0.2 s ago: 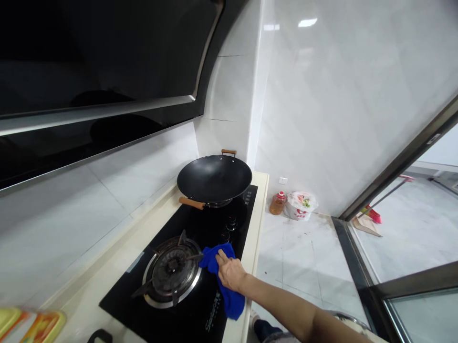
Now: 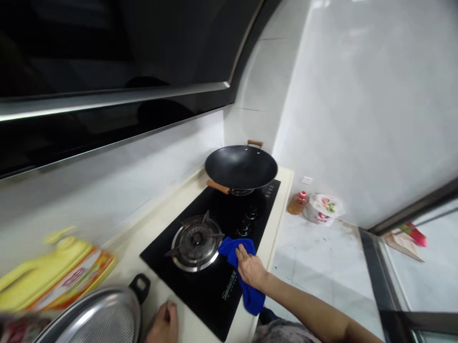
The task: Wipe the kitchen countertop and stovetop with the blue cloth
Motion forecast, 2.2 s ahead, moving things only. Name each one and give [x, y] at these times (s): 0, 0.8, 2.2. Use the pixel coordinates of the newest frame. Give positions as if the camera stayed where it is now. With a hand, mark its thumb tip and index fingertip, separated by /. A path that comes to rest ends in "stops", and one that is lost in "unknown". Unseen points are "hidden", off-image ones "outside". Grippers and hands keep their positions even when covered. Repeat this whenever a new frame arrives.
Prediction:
blue cloth: [243, 272] [227, 321] [183, 300]
right hand: [240, 268]/[235, 252] [223, 291]/[218, 291] [172, 310]/[167, 284]

